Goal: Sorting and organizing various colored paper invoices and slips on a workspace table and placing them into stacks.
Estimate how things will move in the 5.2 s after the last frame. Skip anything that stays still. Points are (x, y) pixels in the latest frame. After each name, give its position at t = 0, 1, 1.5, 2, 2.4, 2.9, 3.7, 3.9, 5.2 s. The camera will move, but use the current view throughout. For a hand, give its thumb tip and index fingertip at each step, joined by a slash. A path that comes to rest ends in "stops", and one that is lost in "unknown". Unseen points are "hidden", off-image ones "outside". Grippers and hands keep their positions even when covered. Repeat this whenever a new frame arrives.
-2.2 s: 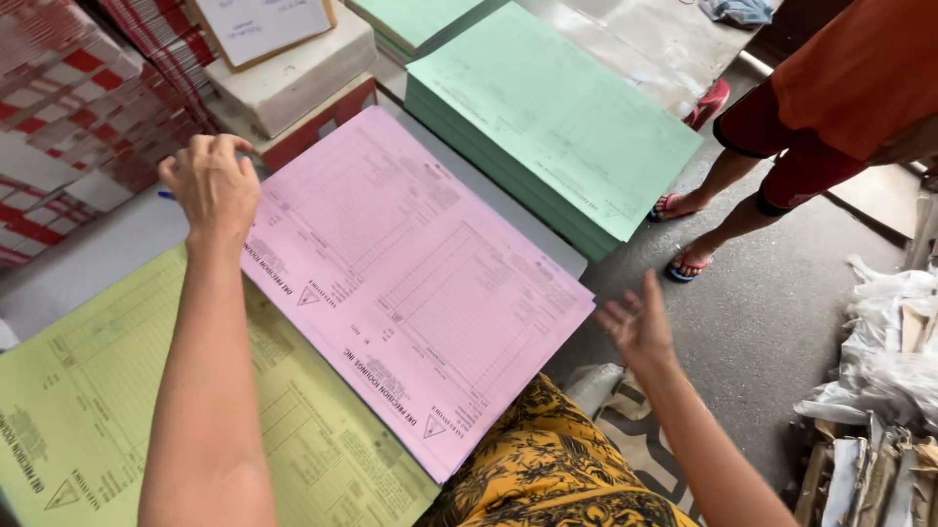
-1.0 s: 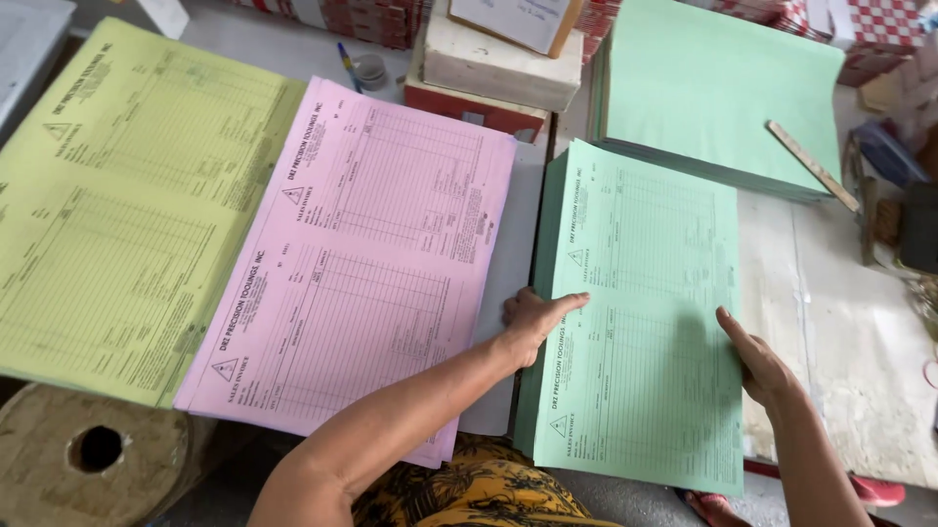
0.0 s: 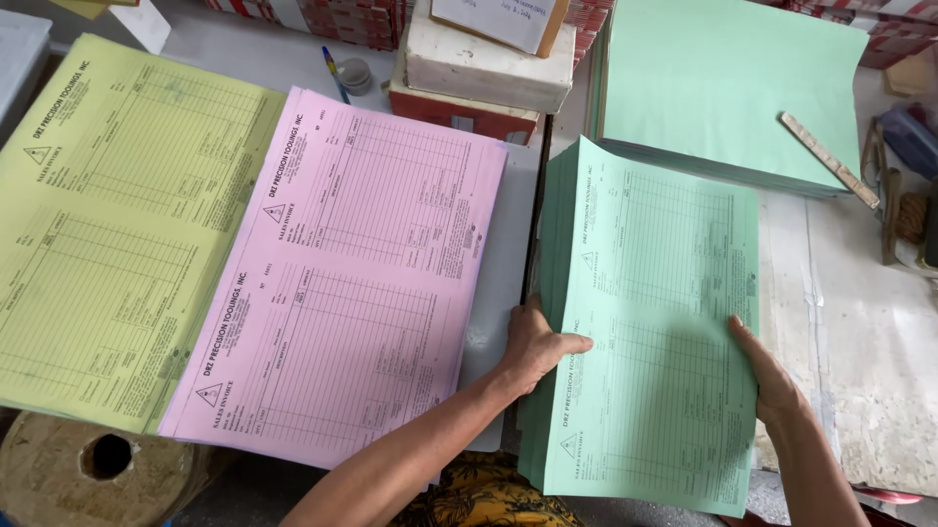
stack of green printed invoices: (652, 329) (619, 319) (615, 317) (623, 303) (648, 233) stops
folded bundle of tan slips: hidden hidden hidden hidden outside outside (25, 108) (148, 271) (96, 290)
left hand: (587, 342)/(562, 301) (541, 330)/(510, 294) (527, 333)/(504, 295) (550, 328)/(508, 287) (497, 412)/(519, 363) (138, 436)/(160, 383) outside (90, 280)/(125, 265) (47, 304)/(81, 285)
right hand: (737, 325)/(712, 336) (694, 326)/(683, 340) (693, 335)/(688, 354) (688, 320)/(717, 312) (662, 243)/(688, 213) (235, 35)/(252, 37) outside (183, 106)/(196, 106) (295, 23)/(311, 51)

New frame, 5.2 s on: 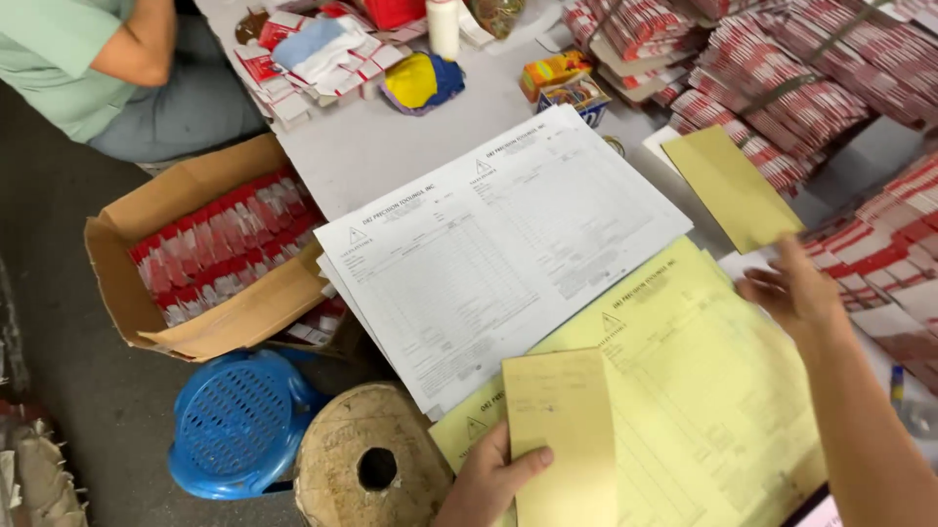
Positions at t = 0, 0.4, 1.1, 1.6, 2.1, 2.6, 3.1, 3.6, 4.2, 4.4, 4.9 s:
folded bundle of tan slips: (560, 439) (552, 390) outside outside outside outside outside outside outside stops
tan slip with handwriting: (731, 187) (734, 157) (675, 198) (681, 189) (729, 205) (627, 521) outside outside stops
blue pen with yellow band: (897, 392) (897, 392) (897, 392) (897, 392) (906, 344) outside outside outside outside outside outside
left hand: (547, 453)/(555, 430) (542, 382)/(540, 348) (653, 202)/(648, 186) (670, 218)/(649, 181) (679, 232)/(682, 182) (528, 507)/(569, 453) outside/(561, 513) outside outside outside outside
right hand: (790, 244)/(769, 262) (761, 211)/(752, 215) outside (884, 394)/(884, 388) (874, 366)/(897, 361) outside outside/(803, 506) outside outside outside outside

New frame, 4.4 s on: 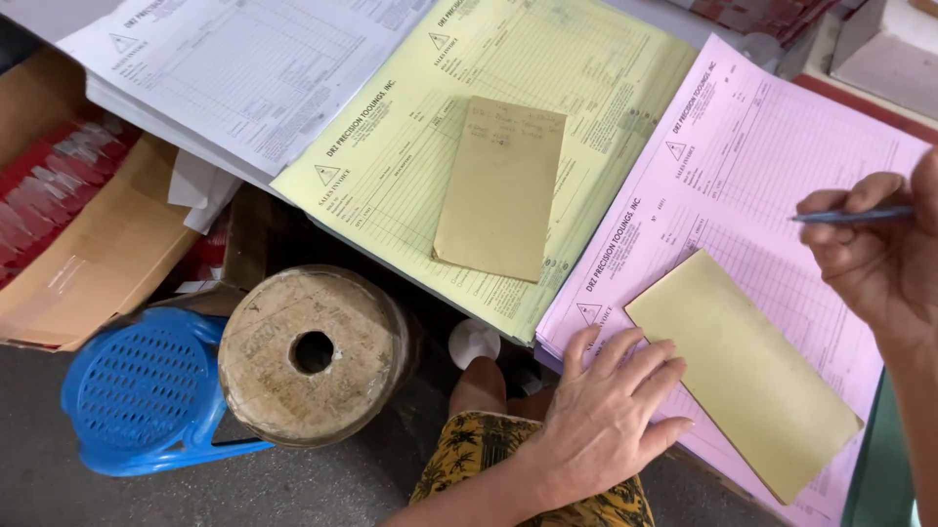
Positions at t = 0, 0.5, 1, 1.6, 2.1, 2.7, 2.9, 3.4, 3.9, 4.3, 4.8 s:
folded bundle of tan slips: (744, 373) (744, 373) (744, 373) (744, 373) (735, 358) (620, 280) (642, 241) (772, 157) (671, 198) (678, 194) (734, 268)
blue pen with yellow band: (865, 215) (847, 210) (764, 230) outside outside (911, 236) outside outside outside outside outside
left hand: (689, 436)/(675, 371) (688, 439)/(668, 364) (684, 417)/(679, 354) (677, 406)/(676, 352) (655, 294)/(662, 271) (633, 202)/(618, 221) (591, 168)/(625, 127) (809, 314)/(794, 200) (642, 233)/(629, 199) (613, 205)/(597, 161) (647, 267)/(651, 221)
right hand: outside/(859, 224) (784, 205)/(767, 246) (710, 230)/(694, 272) outside/(895, 203) outside (715, 257)/(692, 236) (723, 225)/(708, 210) (781, 215)/(790, 172) (764, 198)/(749, 141) (764, 178)/(749, 174) outside

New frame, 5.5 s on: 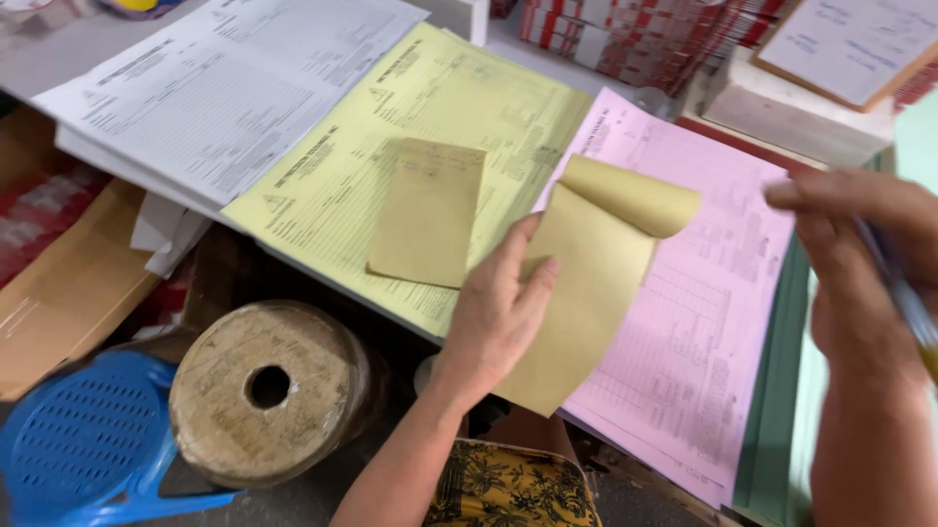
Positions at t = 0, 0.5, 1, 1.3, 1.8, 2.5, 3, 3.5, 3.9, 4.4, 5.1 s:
folded bundle of tan slips: (594, 278) (636, 317) (590, 279) (580, 274) (692, 217) (678, 275) (662, 306) (662, 306) (662, 306) (662, 306) (640, 285)
tan slip with handwriting: (427, 212) (427, 212) (427, 212) (427, 212) (427, 212) (466, 199) (471, 142) (667, 179) (783, 200) (735, 265) (735, 265)
blank tan slip: hidden hidden hidden hidden hidden (468, 273) (468, 273) (465, 215) (530, 249) (615, 277) (488, 271)
blue pen with yellow band: (901, 300) (799, 312) (848, 292) (773, 262) (843, 218) (813, 230) (569, 212) (717, 293) (811, 345) (666, 264) (635, 220)
left hand: (562, 262)/(550, 223) (614, 307)/(612, 246) (548, 267)/(558, 259) (542, 273)/(551, 250) (436, 285)/(455, 239) (458, 254)/(444, 253) (491, 175)/(451, 114) (421, 144)/(418, 141) (456, 187)/(469, 168) (525, 226)/(536, 190) (414, 209)/(419, 189)
right hand: (801, 232)/(797, 223) (700, 298)/(687, 279) (736, 209)/(711, 203) (643, 262)/(632, 247) (757, 198)/(745, 187) (726, 226)/(719, 219) (524, 159)/(535, 139) unknown

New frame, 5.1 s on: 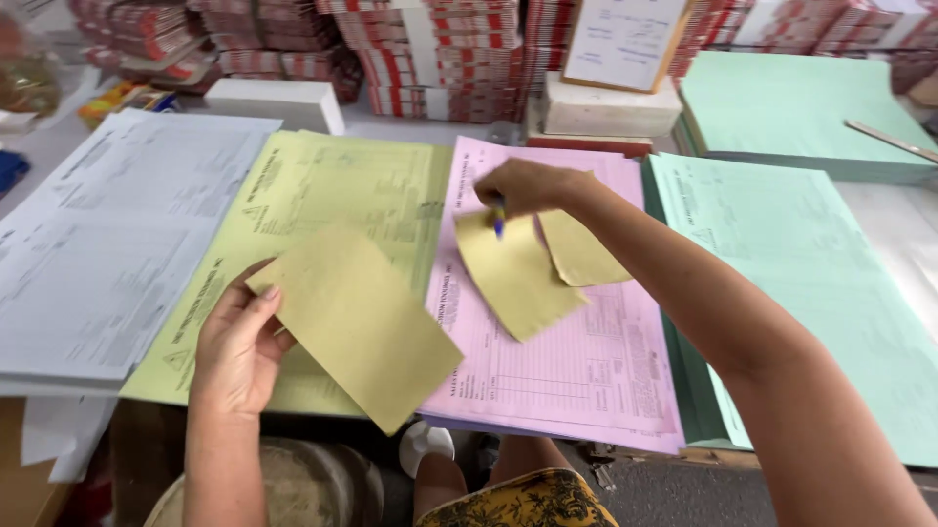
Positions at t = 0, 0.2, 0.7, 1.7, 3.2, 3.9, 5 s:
folded bundle of tan slips: (520, 274) (479, 180) (540, 100) (582, 116) (592, 92) stops
tan slip with handwriting: (583, 246) (583, 246) (583, 246) (583, 246) (582, 227) (534, 229) (494, 302)
blank tan slip: (356, 325) (373, 337) (373, 337) (373, 337) (373, 337) (345, 312) (568, 266)
blue pen with yellow band: (498, 217) (571, 124) (709, 88) (825, 106) (679, 191) (596, 176) (732, 291)
wooden clipboard with white note: (626, 37) (626, 37) (626, 37) (742, 50) (623, 82) stops
left hand: (275, 289)/(278, 266) (326, 278)/(267, 242) (485, 136)/(482, 115) (542, 140)/(540, 135) (513, 194)/(514, 173) (376, 369)/(366, 321) (516, 203)/(521, 168)
right hand: (496, 230)/(500, 205) (507, 171)/(496, 142) (653, 78)/(638, 85) (753, 64)/(740, 65) (613, 203)/(605, 182) (560, 195)/(554, 175) (646, 303)/(632, 269)

